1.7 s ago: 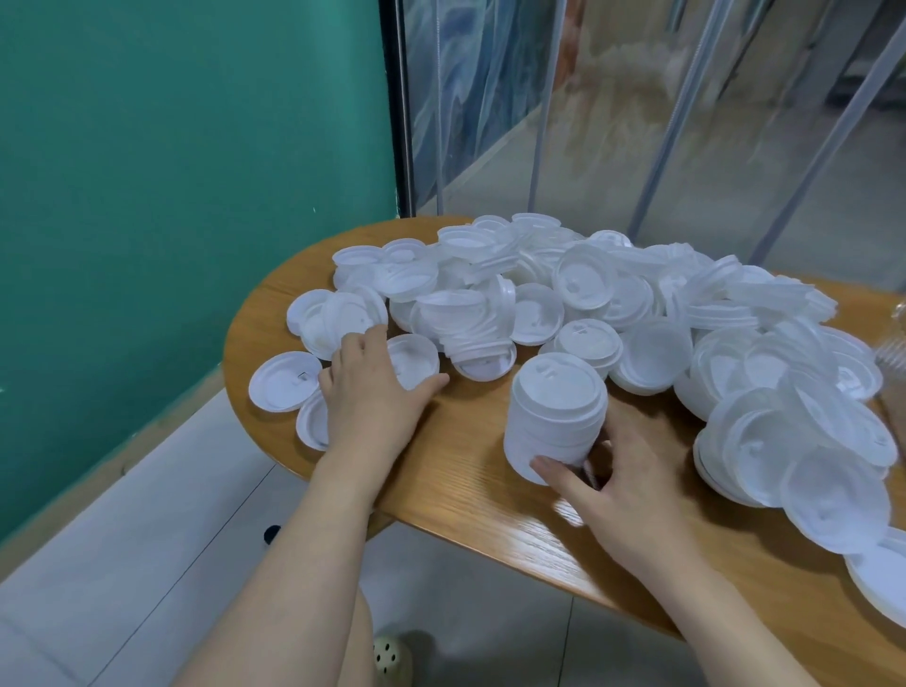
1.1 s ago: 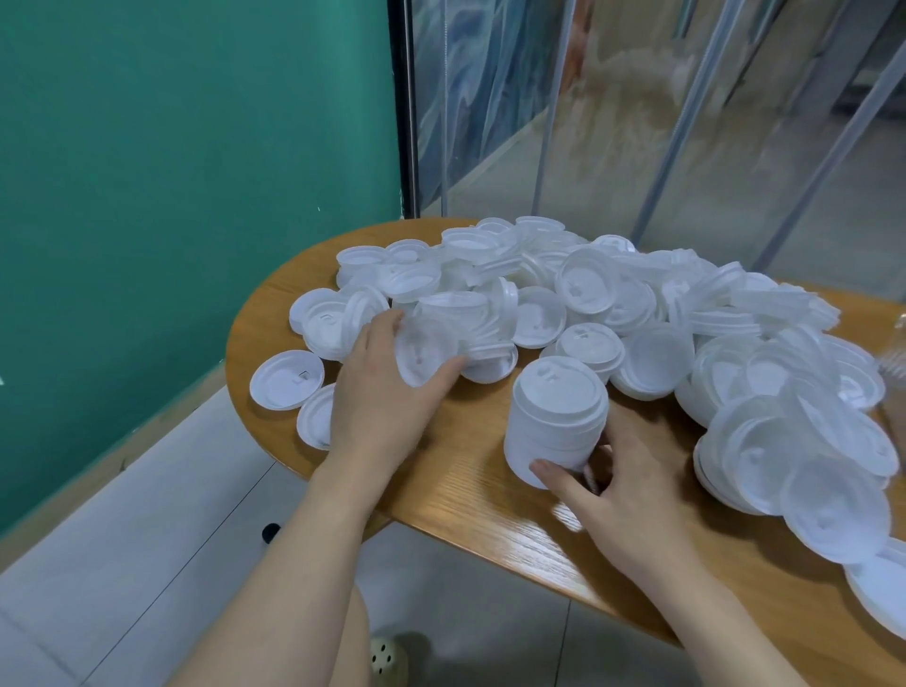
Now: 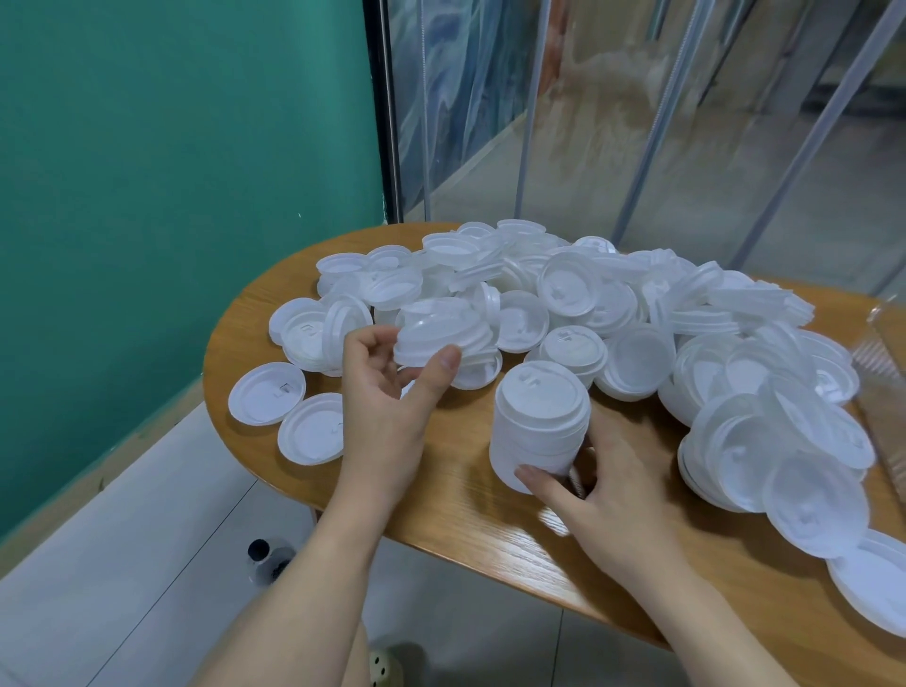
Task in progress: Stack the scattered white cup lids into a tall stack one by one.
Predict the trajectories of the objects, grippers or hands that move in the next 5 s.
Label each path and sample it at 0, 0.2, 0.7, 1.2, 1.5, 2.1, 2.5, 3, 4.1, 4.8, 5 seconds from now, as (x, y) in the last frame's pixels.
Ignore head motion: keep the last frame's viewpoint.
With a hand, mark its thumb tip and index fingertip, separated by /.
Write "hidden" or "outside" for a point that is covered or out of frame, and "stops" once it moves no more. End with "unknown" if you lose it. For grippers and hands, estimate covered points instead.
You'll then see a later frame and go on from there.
white plastic cup lid: (433, 337) (496, 347) (542, 388) stops
white plastic cup lid: hidden (398, 384) (398, 384) (398, 384) (398, 384) (398, 384) (406, 386) (432, 387) (441, 417) (448, 372) (505, 373)
left hand: (462, 358)/(410, 330) (511, 378)/(465, 320) (557, 435)/(521, 363) (562, 429)/(523, 364) (565, 447)/(522, 372) (440, 388)/(411, 340) (415, 401)/(416, 398) (451, 408)/(417, 414) (477, 429)/(428, 381) (481, 380)/(433, 339) (536, 396)/(471, 314)

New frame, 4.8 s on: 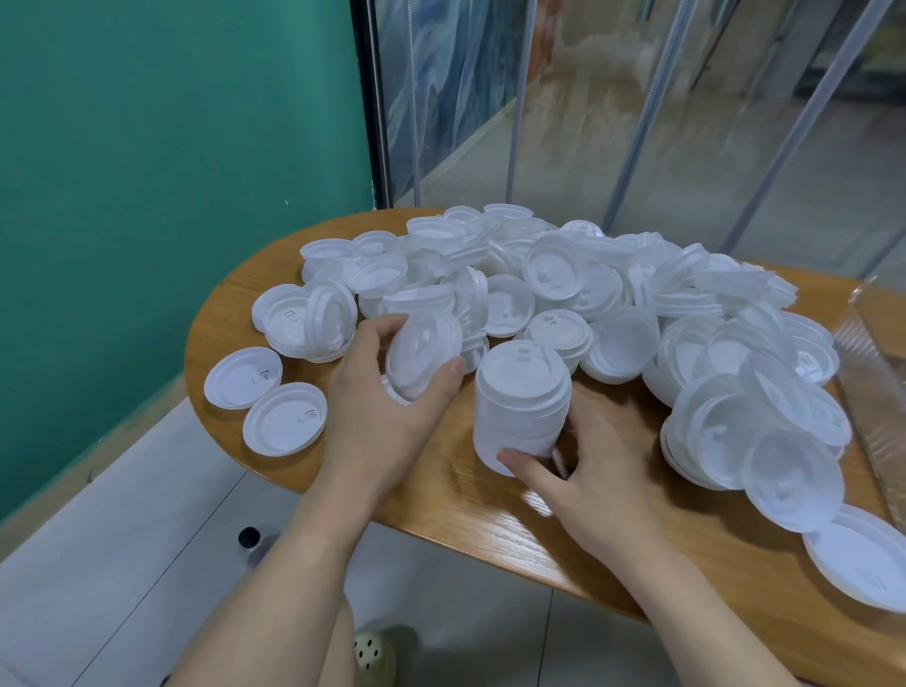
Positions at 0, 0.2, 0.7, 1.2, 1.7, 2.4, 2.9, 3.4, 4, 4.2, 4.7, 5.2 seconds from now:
white plastic cup lid: (422, 351) (476, 350) (527, 368) (519, 361) (507, 342) (507, 342) (507, 342) hidden hidden hidden hidden hidden
white plastic cup lid: (396, 391) (396, 391) (396, 391) (396, 391) (411, 388) (397, 340) (466, 310) (501, 350) (479, 354) stops
white plastic cup lid: (285, 419) (285, 419) (285, 419) (285, 419) (285, 419) (285, 419) (285, 419) (285, 419) (285, 419) (285, 419) (288, 409) (376, 293)
left hand: (461, 362)/(414, 322) (515, 377)/(451, 296) (553, 414)/(515, 335) (552, 430)/(487, 328) (449, 409)/(401, 349) (392, 310)/(394, 339) (502, 347)/(437, 294) (537, 399)/(477, 329) (500, 390)/(450, 319) (350, 356)/(297, 351) (343, 399)/(272, 396) (415, 308)/(357, 261)
right hand: (500, 457)/(525, 383) (501, 455)/(522, 384) (503, 454)/(525, 382) (501, 447)/(518, 395) (497, 453)/(520, 398) (489, 450)/(506, 385) (485, 444)/(503, 381) (485, 445)/(504, 379) (482, 442)/(503, 376) (486, 445)/(504, 393) (460, 456)/(481, 408) (465, 459)/(476, 392)

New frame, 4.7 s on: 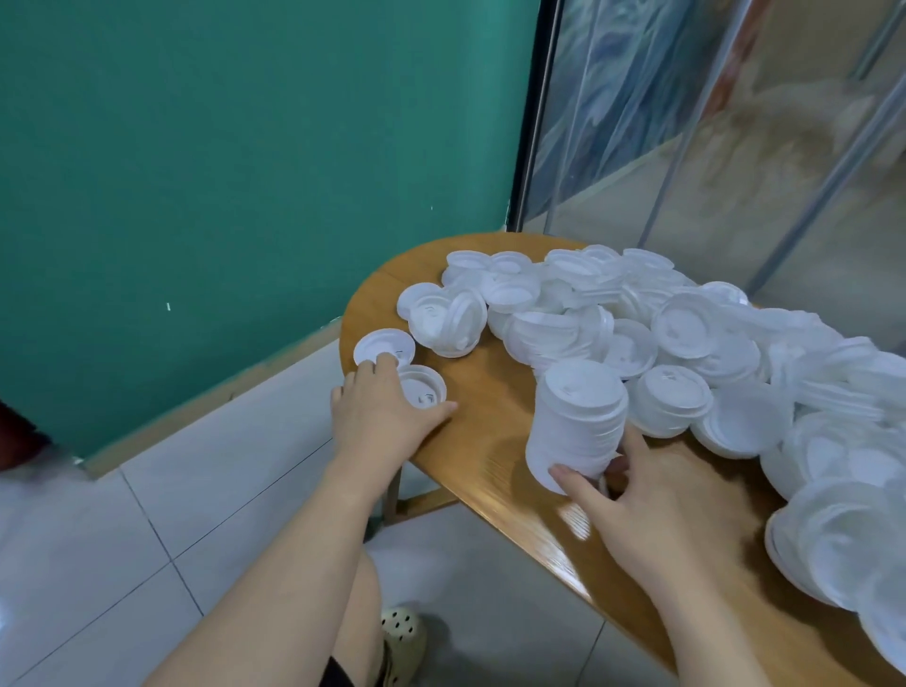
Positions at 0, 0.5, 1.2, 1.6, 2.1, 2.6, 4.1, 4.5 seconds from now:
white plastic cup lid: (418, 388) (535, 317) (592, 383) (585, 391) stops
white plastic cup lid: (384, 348) (384, 348) (384, 348) (384, 348) (384, 348) (384, 348) (475, 351) (498, 339)
left hand: (460, 393)/(403, 374) (559, 335)/(517, 284) (617, 424)/(581, 355) (603, 427)/(576, 364) (603, 448)/(574, 370) (608, 458)/(571, 362) (461, 312)/(478, 321) (518, 360)/(474, 326)
right hand: (553, 474)/(585, 438) (556, 479)/(583, 422) (554, 475)/(582, 420) (555, 476)/(585, 415) (552, 472)/(584, 414) (551, 475)/(589, 412) (556, 482)/(580, 437) (550, 477)/(576, 425)

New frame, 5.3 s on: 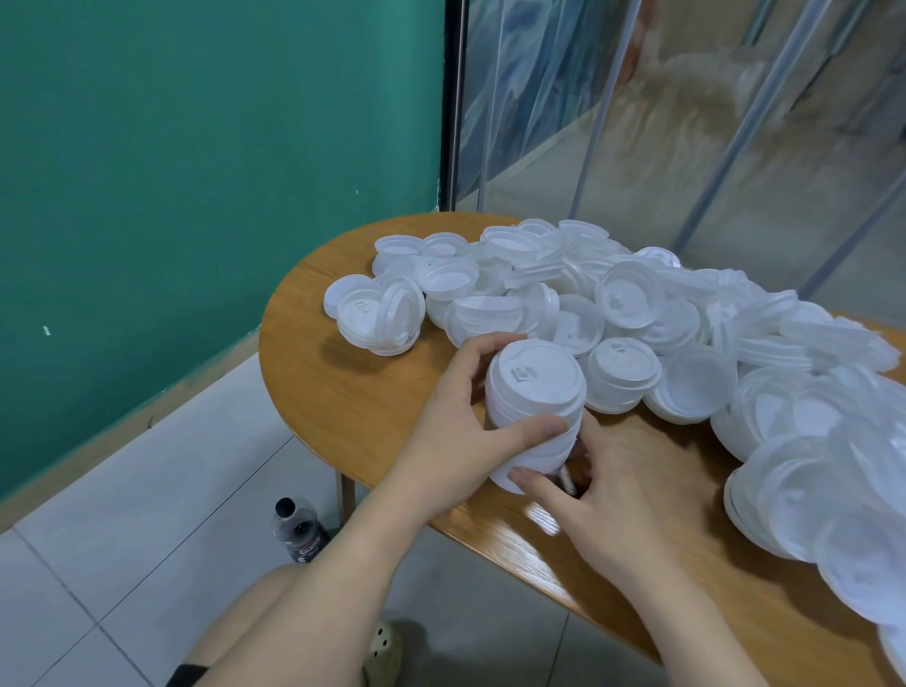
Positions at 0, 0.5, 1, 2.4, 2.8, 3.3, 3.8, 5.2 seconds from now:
nested white cup lids: (399, 313) (399, 313) (399, 313) (421, 405) (442, 404) (461, 315) (543, 375) (541, 375)
left hand: (552, 428)/(520, 349) (549, 428)/(519, 348) (442, 342)/(427, 316) (398, 380)/(395, 381) (471, 429)/(428, 376) (479, 343)/(430, 284) (566, 406)/(529, 331) (392, 319)/(328, 285)
right hand: (510, 475)/(534, 409) (509, 473)/(536, 407) (515, 481)/(537, 428) (512, 478)/(534, 425) (511, 477)/(537, 422) (514, 480)/(532, 413) (514, 477)/(534, 413) (512, 483)/(535, 433)

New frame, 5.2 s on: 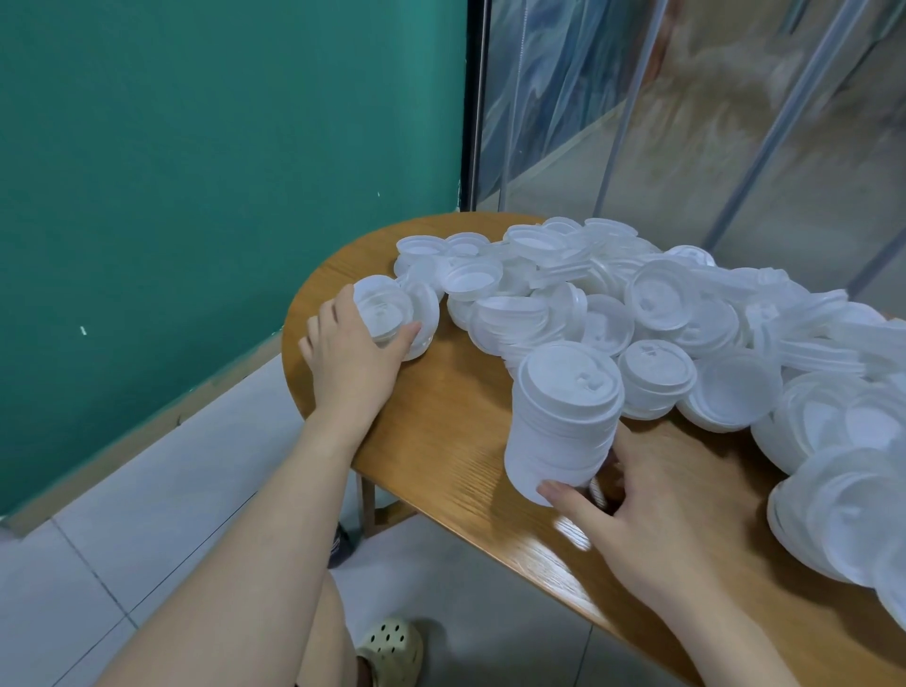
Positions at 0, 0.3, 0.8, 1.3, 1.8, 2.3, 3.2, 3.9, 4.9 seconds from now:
nested white cup lids: (379, 307) (392, 321) (467, 352) (455, 380) (466, 393) (544, 333) (563, 376) stops
nested white cup lids: hidden hidden (392, 332) (392, 332) (392, 332) (392, 332) (392, 332) (393, 334) (446, 352)
white plastic cup lid: hidden hidden (414, 304) (414, 304) (414, 304) (414, 304) (414, 304) (414, 304) (438, 325)
left hand: (414, 320)/(350, 285) (416, 321)/(377, 303) (463, 340)/(458, 375) (459, 370)/(437, 369) (496, 418)/(452, 375) (558, 387)/(527, 306) (590, 409)/(560, 341) (422, 352)/(391, 313) (458, 357)/(462, 346)
right hand: (539, 492)/(563, 439) (535, 488)/(563, 436) (536, 487)/(557, 425) (538, 485)/(560, 425) (537, 487)/(558, 427) (535, 486)/(557, 424) (536, 485)/(563, 416) (538, 484)/(558, 432) (537, 482)/(557, 443)

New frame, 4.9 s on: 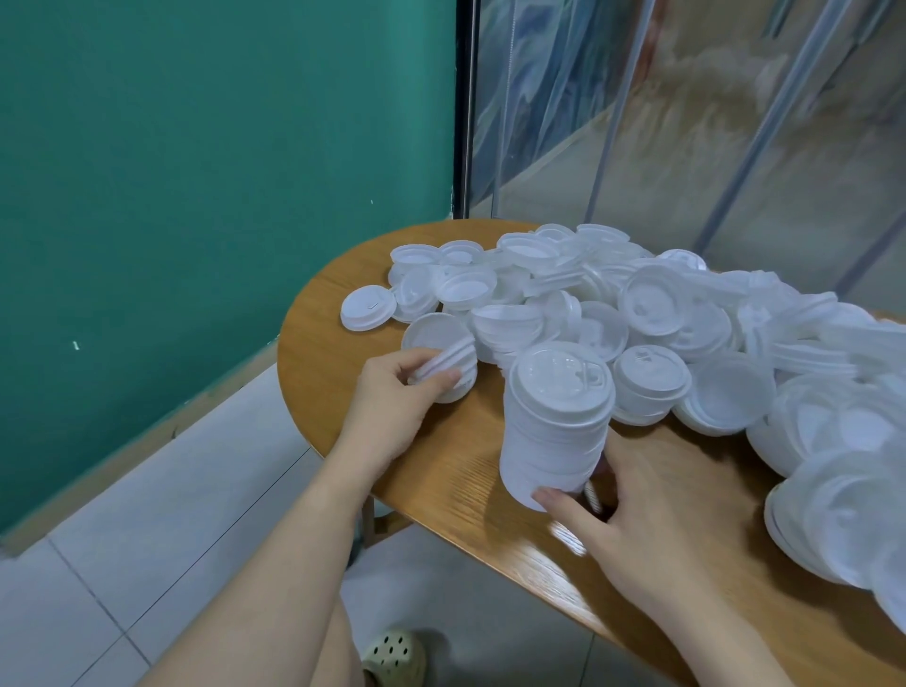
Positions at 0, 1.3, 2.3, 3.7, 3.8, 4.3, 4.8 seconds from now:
nested white cup lids: (442, 363) (450, 363) (567, 375) stops
white plastic cup lid: (452, 382) (481, 399) (481, 399) (472, 399) (471, 398) (448, 369) (438, 350)
white plastic cup lid: (433, 337) (463, 345) stops
left hand: (454, 367)/(458, 356) (477, 394)/(435, 332) (599, 432)/(554, 339) (500, 435)/(466, 358) (499, 428)/(465, 354) (487, 389)/(446, 335) (470, 380)/(421, 310)

